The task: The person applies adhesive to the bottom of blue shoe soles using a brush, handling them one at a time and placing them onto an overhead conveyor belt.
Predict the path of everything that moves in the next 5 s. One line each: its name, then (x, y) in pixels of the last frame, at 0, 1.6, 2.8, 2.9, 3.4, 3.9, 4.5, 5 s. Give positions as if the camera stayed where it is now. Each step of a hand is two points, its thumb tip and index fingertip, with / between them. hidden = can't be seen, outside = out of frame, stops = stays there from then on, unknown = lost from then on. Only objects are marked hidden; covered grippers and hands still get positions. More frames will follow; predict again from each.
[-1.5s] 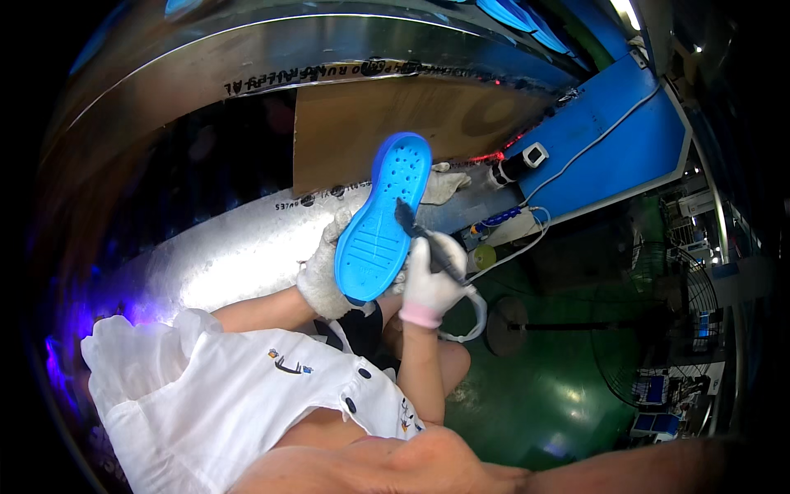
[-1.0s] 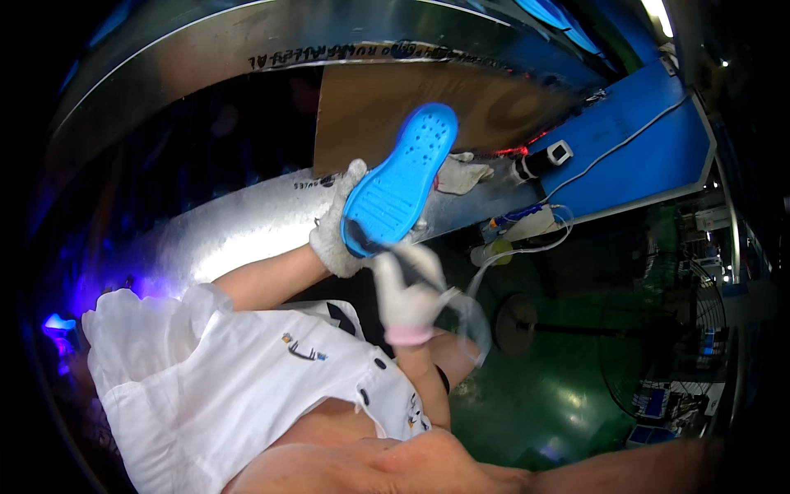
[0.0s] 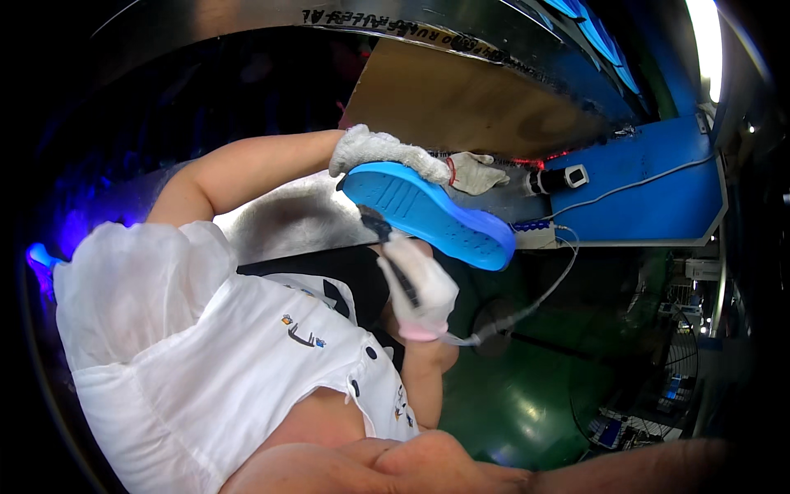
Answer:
black adhesive brush with tube: (394, 257) (432, 250) (457, 251) (451, 247) (434, 234) (466, 230) (428, 228) (451, 241)
blue shoe sole: (426, 214) outside stops
blue shoe sole: hidden hidden (377, 175) (380, 179) (415, 202) (416, 212) (423, 191) (433, 181)
right hand: (388, 260)/(393, 248) (418, 258)/(434, 242) (460, 252)/(464, 246) (456, 249)/(459, 243) (427, 225)/(440, 222) (452, 219)/(464, 220) (423, 226)/(439, 222) (427, 236)/(442, 231)

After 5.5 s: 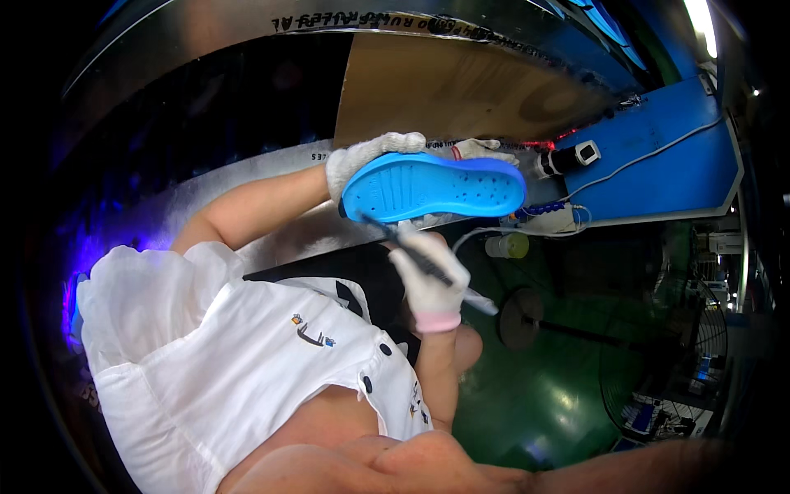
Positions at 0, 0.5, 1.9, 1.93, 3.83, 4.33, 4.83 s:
black adhesive brush with tube: (405, 249) (400, 260) (416, 267) (419, 267) (508, 249) (484, 245) (458, 217)
blue shoe sole: (432, 188) (423, 218) (404, 154) (400, 140) hidden hidden hidden
blue shoe sole: hidden hidden hidden hidden (193, 25) (381, 181) (410, 199)
left hand: (411, 143)/(436, 166) (429, 186)/(447, 188) (364, 106)/(421, 77) (361, 72)/(419, 75) (215, 165)/(222, 137) (349, 173)/(365, 180) (377, 173)/(416, 204)
right hand: (391, 255)/(401, 237) (396, 259)/(399, 245) (393, 259)/(409, 245) (402, 265)/(419, 253) (511, 252)/(521, 244) (492, 245)/(488, 239) (442, 211)/(449, 212)

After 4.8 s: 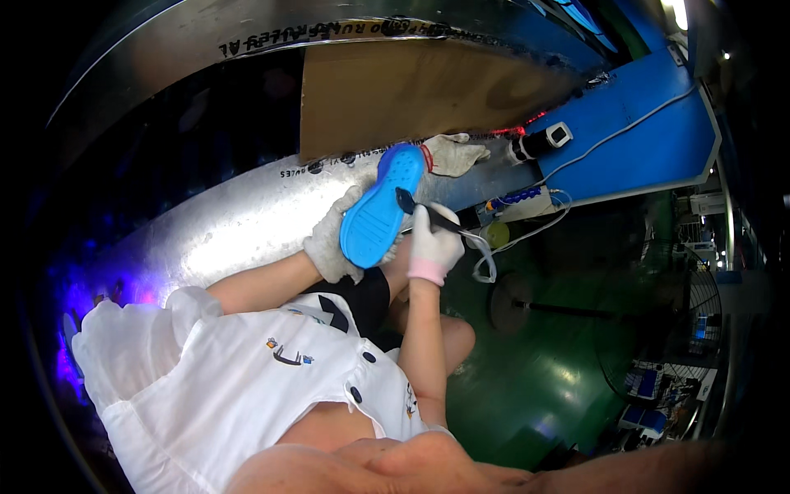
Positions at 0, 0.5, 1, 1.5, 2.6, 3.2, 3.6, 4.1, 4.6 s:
black adhesive brush with tube: (432, 216) (399, 235) (385, 254) (404, 241) (401, 267) (407, 283) (410, 230) (427, 248) (422, 246)
blue shoe sole: (381, 205) (384, 195) (387, 178) (403, 185) (389, 204) (385, 192) (409, 181) outside outside
left hand: (345, 183)/(388, 209) (346, 187)/(391, 195) (336, 169)/(390, 176) (364, 140)/(408, 174) (336, 229)/(387, 172) (328, 231)/(395, 150) (359, 157)/(404, 170) unknown
right hand: (415, 213)/(422, 212) (399, 229)/(411, 217) (374, 249)/(387, 238) (383, 248)/(395, 236) (387, 278)/(390, 263) (398, 279)/(403, 266) (398, 241)/(404, 232) (418, 259)/(433, 240) (414, 249)/(422, 233)

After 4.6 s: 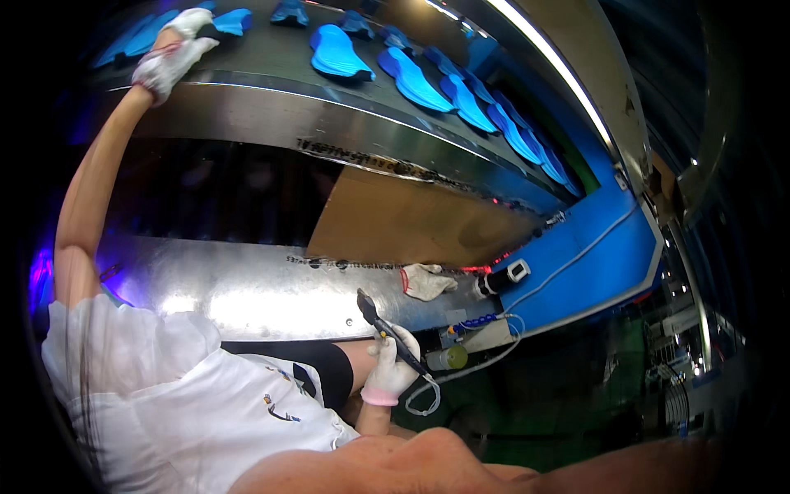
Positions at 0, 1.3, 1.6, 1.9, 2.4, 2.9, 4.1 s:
black adhesive brush with tube: (393, 336) (375, 313) (400, 313) (378, 324) (388, 327) (350, 345) (383, 353)
blue shoe sole: (222, 23) (368, 297) (380, 309) (376, 304) (377, 290) (381, 305) (377, 287)
left hand: (205, 40)/(205, 24) (337, 277)/(369, 299) (337, 282)/(377, 319) (328, 279)/(375, 315) (335, 260)/(375, 286) (363, 261)/(382, 280) (367, 272)/(384, 274)
right hand: (386, 337)/(395, 327) (370, 310)/(379, 308) (385, 311)/(396, 307) (374, 318)/(383, 311) (369, 324)/(381, 321) (343, 344)/(350, 332) (376, 348)/(380, 332)

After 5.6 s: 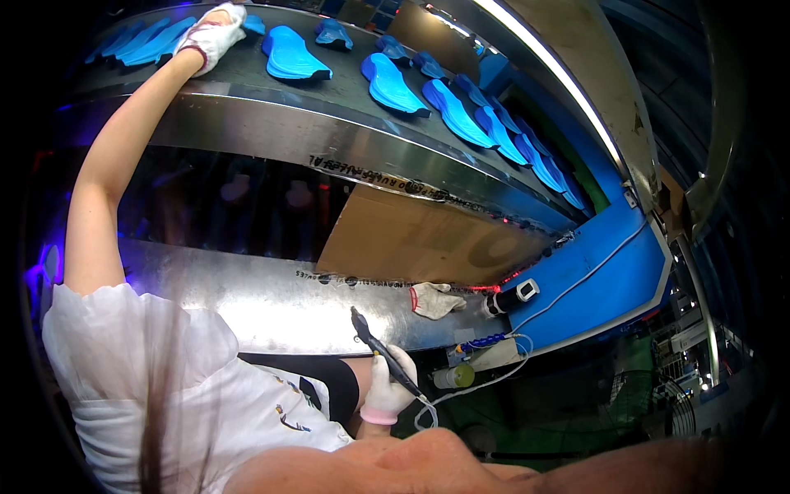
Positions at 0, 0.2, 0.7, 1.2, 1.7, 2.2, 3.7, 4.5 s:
black adhesive brush with tube: (386, 356) (407, 362) (426, 371) (396, 358) (395, 332) (385, 344) (377, 359) (408, 382)
blue shoe sole: (241, 25) (278, 9) (351, 316) (358, 311) (380, 317) (380, 304) (382, 322) (379, 299)
left hand: (239, 29)/(238, 23) (262, 28)/(267, 17) (324, 352)/(329, 339) (345, 289)/(372, 324) (350, 291)/(382, 312) (347, 282)/(385, 299) (364, 316)/(392, 301) (378, 269)/(388, 288)
right hand: (377, 357)/(390, 346) (400, 362)/(407, 352) (424, 371)/(431, 368) (402, 355)/(404, 355) (378, 329)/(390, 323) (373, 341)/(384, 333) (368, 366)/(373, 353) (397, 370)/(405, 357)

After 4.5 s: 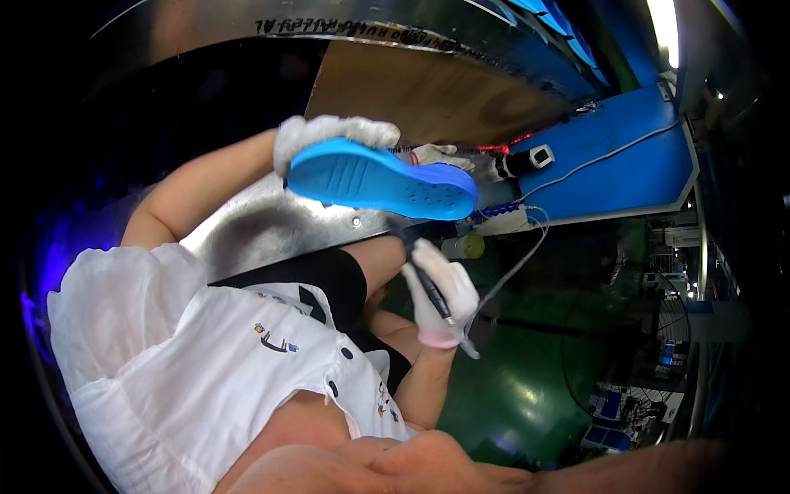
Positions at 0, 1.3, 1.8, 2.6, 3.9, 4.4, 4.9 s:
black adhesive brush with tube: (426, 282) (412, 251) (427, 255) (408, 204) (382, 241) (353, 257) (343, 267)
blue shoe sole: hidden hidden (335, 201) (363, 207) (383, 183) (389, 200) (380, 229)
right hand: (412, 266)/(422, 253) (405, 254)/(411, 240) (427, 255)/(433, 249) (403, 193)/(398, 206) (373, 237)/(384, 229) (350, 257)/(357, 245) (344, 265)/(346, 251)

